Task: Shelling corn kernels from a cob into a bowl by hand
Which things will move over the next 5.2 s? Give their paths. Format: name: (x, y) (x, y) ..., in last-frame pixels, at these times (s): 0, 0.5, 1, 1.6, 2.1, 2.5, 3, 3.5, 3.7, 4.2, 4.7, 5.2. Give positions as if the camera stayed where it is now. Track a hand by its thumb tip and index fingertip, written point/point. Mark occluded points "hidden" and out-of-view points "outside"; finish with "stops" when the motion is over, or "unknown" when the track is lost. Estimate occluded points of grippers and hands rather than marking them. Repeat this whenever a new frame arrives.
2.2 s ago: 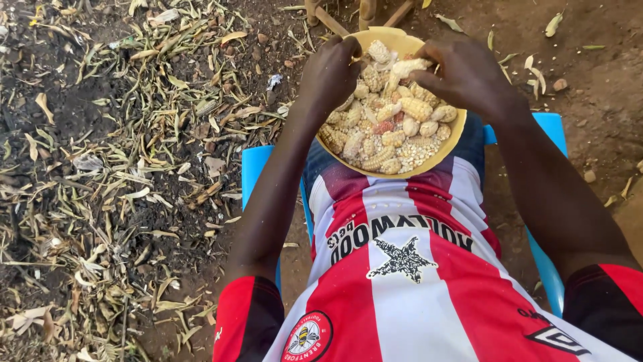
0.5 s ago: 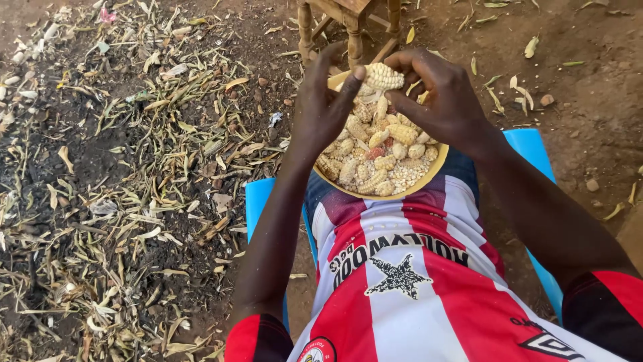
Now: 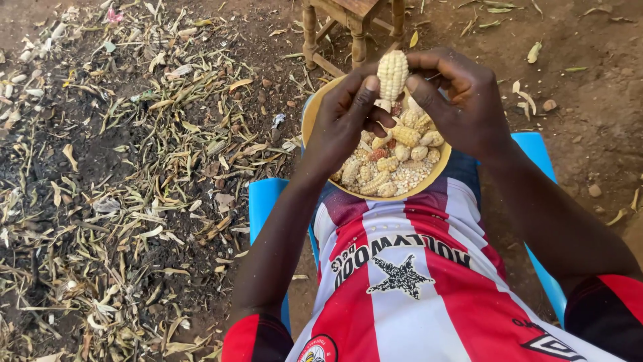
small white corn cob: (392, 75) (382, 86) (384, 83) (389, 90) (386, 88) (383, 87) (383, 83) (389, 88) (391, 87) (385, 84) (388, 86) (391, 86)
left hand: (376, 84)/(392, 70) (366, 81)/(389, 58) (383, 87)/(393, 53) (392, 99)/(393, 67) (386, 93)/(391, 69) (382, 91)/(385, 66) (380, 84)/(389, 63) (391, 94)/(387, 63) (394, 94)/(389, 63) (385, 84)/(386, 67) (388, 87)/(390, 64) (391, 90)/(395, 61)
right hand: (410, 82)/(403, 60) (405, 91)/(400, 69) (403, 101)/(402, 73) (407, 109)/(398, 90) (410, 94)/(397, 91) (397, 108)/(390, 92) (409, 97)/(386, 84) (404, 100)/(383, 81) (404, 99)/(384, 75) (398, 104)/(379, 86) (411, 100)/(385, 81) (408, 99)/(389, 82)

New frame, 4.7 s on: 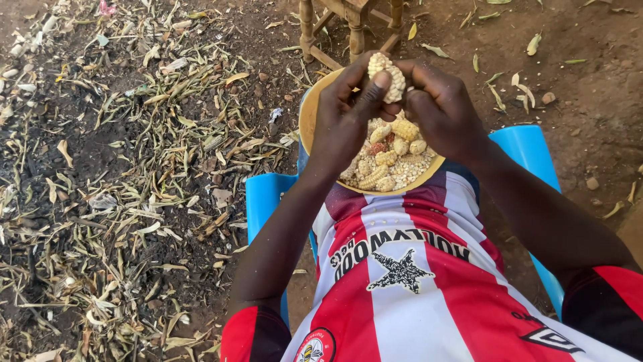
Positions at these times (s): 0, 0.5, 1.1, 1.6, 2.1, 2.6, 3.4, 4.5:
left hand: (386, 79)/(387, 55) (388, 81)/(392, 51) (389, 78)/(387, 48) (395, 84)/(392, 54) (399, 89)/(388, 61) (394, 84)/(380, 62) (391, 81)/(382, 64) (398, 88)/(394, 57)
right hand: (409, 91)/(383, 72) (407, 91)/(387, 73) (401, 89)/(381, 69) (407, 94)/(384, 74) (405, 87)/(394, 86) (397, 96)/(386, 93) (408, 96)/(380, 90) (409, 93)/(383, 60)

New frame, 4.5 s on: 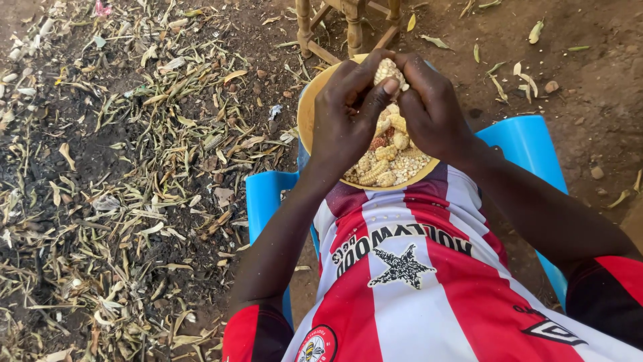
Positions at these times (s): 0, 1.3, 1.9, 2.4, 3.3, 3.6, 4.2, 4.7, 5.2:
left hand: (394, 82)/(389, 51) (391, 84)/(386, 50) (388, 78)/(388, 50) (390, 82)/(383, 54) (381, 75)/(375, 62) (385, 75)/(374, 67) (391, 79)/(390, 62) stops
right hand: (405, 87)/(378, 53) (404, 88)/(376, 55) (396, 81)/(376, 50) (402, 88)/(380, 57) (401, 92)/(374, 64) (393, 92)/(376, 68) (398, 89)/(373, 67) (408, 89)/(374, 69) (407, 94)/(381, 78)

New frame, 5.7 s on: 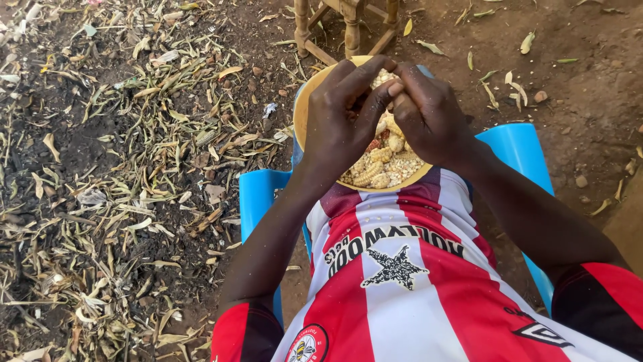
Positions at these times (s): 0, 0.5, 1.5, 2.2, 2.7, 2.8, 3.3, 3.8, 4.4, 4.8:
small white corn cob: (386, 82) (388, 80) (382, 82) (392, 84) (382, 84) (382, 84) (383, 90) (386, 93) (381, 84) (375, 91)
left hand: (394, 85)/(391, 60) (396, 84)/(393, 56) (390, 77)/(388, 62) (395, 87)/(393, 58) (387, 81)/(386, 61) (382, 76)/(385, 66) (379, 73)/(388, 61) (394, 92)/(403, 77) (386, 90)/(397, 75) (364, 73)/(392, 65)
right hand: (401, 94)/(380, 70) (403, 88)/(378, 57) (395, 89)/(383, 68) (404, 88)/(385, 73) (404, 80)/(387, 70) (408, 80)/(388, 65) (395, 99)/(389, 97) (394, 105)/(393, 128) (400, 96)/(389, 110) (392, 103)/(374, 103)

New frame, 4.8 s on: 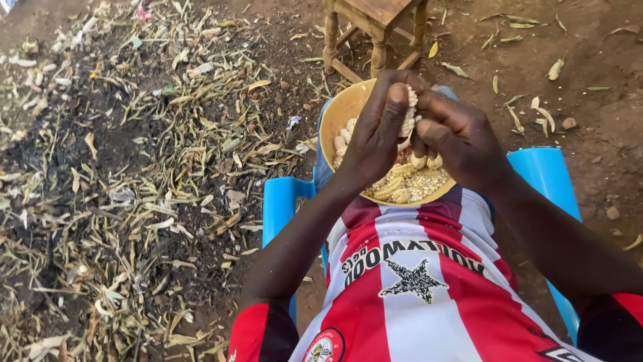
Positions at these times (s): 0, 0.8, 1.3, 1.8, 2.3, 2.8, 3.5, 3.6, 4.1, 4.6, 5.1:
small white corn cob: (407, 109) (413, 114) (415, 116) (428, 80) (427, 91) (436, 95) (426, 92) (432, 97) (433, 99) (427, 98) (423, 94)
left hand: (399, 91)/(425, 86) (405, 93)/(422, 94) (409, 94)/(424, 92) (424, 100)/(430, 60) (431, 113)/(427, 66) (434, 119)/(433, 71) (430, 117)/(424, 68) (431, 121)/(429, 74) (427, 121)/(432, 74) (428, 121)/(427, 73) (432, 117)/(423, 60)
right hand: (422, 121)/(403, 120) (412, 126)/(411, 142) (413, 124)/(420, 137) (423, 103)/(424, 75) (439, 100)/(428, 84) (455, 96)/(434, 70) (442, 97)/(424, 83) (449, 99)/(430, 87) (457, 97)/(434, 88) (450, 92)/(430, 88) (449, 92)/(428, 74)

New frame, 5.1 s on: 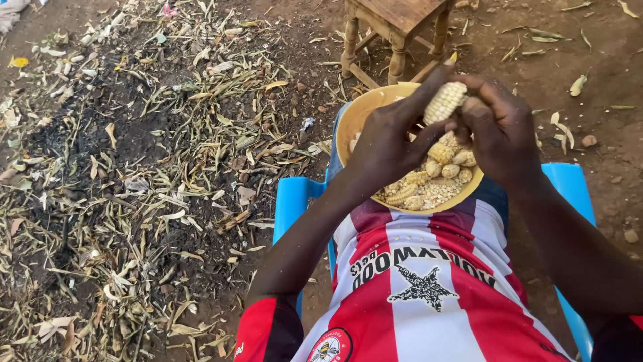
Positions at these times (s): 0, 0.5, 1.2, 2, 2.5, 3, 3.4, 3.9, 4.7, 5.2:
small white corn cob: (444, 103) (435, 101) (457, 115) (449, 119) (437, 105) (442, 117) (444, 120) (439, 112) stops
left hand: (451, 127)/(447, 69) (455, 128)/(433, 82) (456, 138)/(469, 95) (449, 139)/(464, 91) (450, 129)/(443, 69) (445, 142)/(452, 87) (444, 138)/(456, 92) (449, 136)/(445, 82) (453, 143)/(450, 84) (455, 146)/(452, 85)
right hand: (470, 102)/(450, 83) (464, 105)/(450, 90) (474, 108)/(456, 109) (470, 104)/(453, 114) (462, 103)/(444, 91) (460, 109)/(461, 128) (464, 111)/(466, 128) (457, 111)/(436, 95) (459, 111)/(453, 127) (461, 111)/(437, 93)

